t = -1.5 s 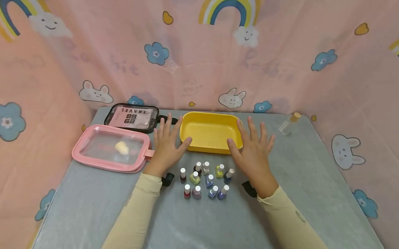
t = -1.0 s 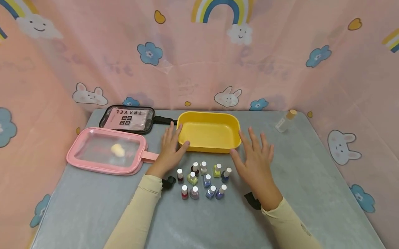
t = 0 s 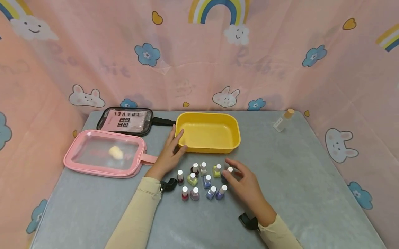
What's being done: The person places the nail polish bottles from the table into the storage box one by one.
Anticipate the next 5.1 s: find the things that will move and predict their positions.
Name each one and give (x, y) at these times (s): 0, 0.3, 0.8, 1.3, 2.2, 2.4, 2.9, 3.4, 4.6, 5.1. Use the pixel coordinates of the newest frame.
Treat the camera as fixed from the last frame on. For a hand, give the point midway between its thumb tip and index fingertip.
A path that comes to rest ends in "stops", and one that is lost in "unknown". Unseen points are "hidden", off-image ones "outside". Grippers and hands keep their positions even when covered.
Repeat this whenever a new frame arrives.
dark navy nail polish bottle: (228, 174) (228, 174) (227, 174) (226, 174) (229, 162) (222, 133) (196, 119) stops
right hand: (229, 165) (230, 169) (231, 171) (231, 172) (233, 157) (226, 130) (202, 115) (201, 119) (205, 115) (222, 162)

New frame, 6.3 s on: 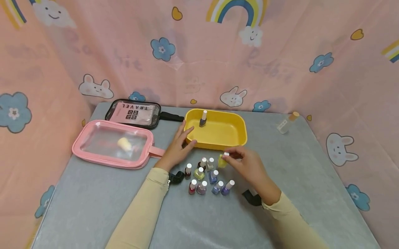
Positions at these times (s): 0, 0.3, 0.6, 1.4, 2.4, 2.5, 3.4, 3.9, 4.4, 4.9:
yellow nail polish bottle: (223, 160) (210, 125) (202, 125) stops
purple nail polish bottle: (228, 187) (228, 187) (228, 187) (228, 187) (228, 187) (228, 187) (235, 154) (203, 128) (196, 132) (195, 132)
right hand: (228, 154) (215, 121) (206, 120) (203, 123) (238, 172) (238, 178) (239, 149) (209, 122) (201, 126) (201, 126)

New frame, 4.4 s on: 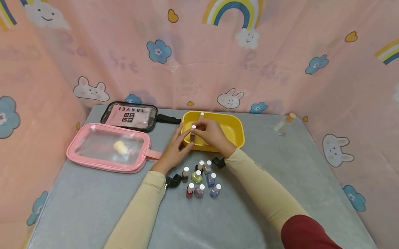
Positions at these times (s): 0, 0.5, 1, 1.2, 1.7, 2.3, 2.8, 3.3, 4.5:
blue nail polish bottle: (215, 191) (215, 191) (215, 191) (215, 191) (216, 190) (210, 131) (199, 138) stops
right hand: (198, 128) (199, 128) (219, 153) (223, 175) (222, 186) (216, 128) (204, 135) (204, 138) (216, 176)

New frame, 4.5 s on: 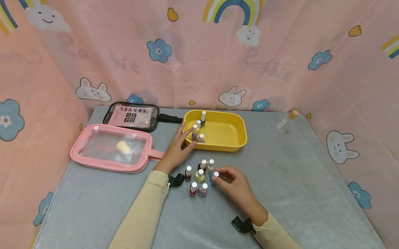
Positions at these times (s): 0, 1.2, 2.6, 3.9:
blue nail polish bottle: (214, 178) (212, 138) stops
pale silver nail polish bottle: (211, 165) (211, 165) (210, 166) (224, 133)
right hand: (219, 174) (218, 136) (213, 163) (231, 129)

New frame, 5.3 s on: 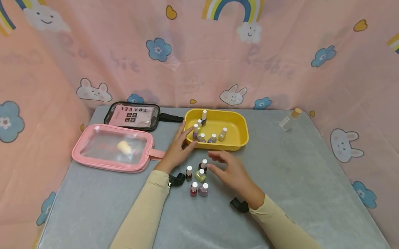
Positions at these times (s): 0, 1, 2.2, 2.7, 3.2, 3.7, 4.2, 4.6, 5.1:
black nail polish bottle: (203, 166) (210, 161) (229, 125) stops
mauve pink nail polish bottle: (203, 190) (203, 190) (203, 190) (203, 190) (203, 190) (203, 189) (221, 152) (235, 104) (228, 112)
right hand: (214, 159) (216, 156) (234, 121) (230, 132) (207, 182) (208, 185) (228, 144) (242, 94) (234, 103)

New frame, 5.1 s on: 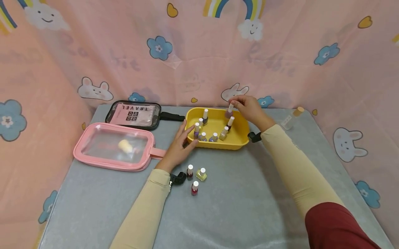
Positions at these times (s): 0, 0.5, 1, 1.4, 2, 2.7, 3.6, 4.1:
mauve pink nail polish bottle: (229, 111) (226, 118) stops
yellow-green nail polish bottle: (202, 174) (202, 174) (202, 174) (202, 174) (202, 174) (202, 174) (219, 135) (224, 110)
right hand: (235, 102) (232, 109) (233, 110) (234, 109) (240, 103) (205, 170) (223, 128) (228, 103)

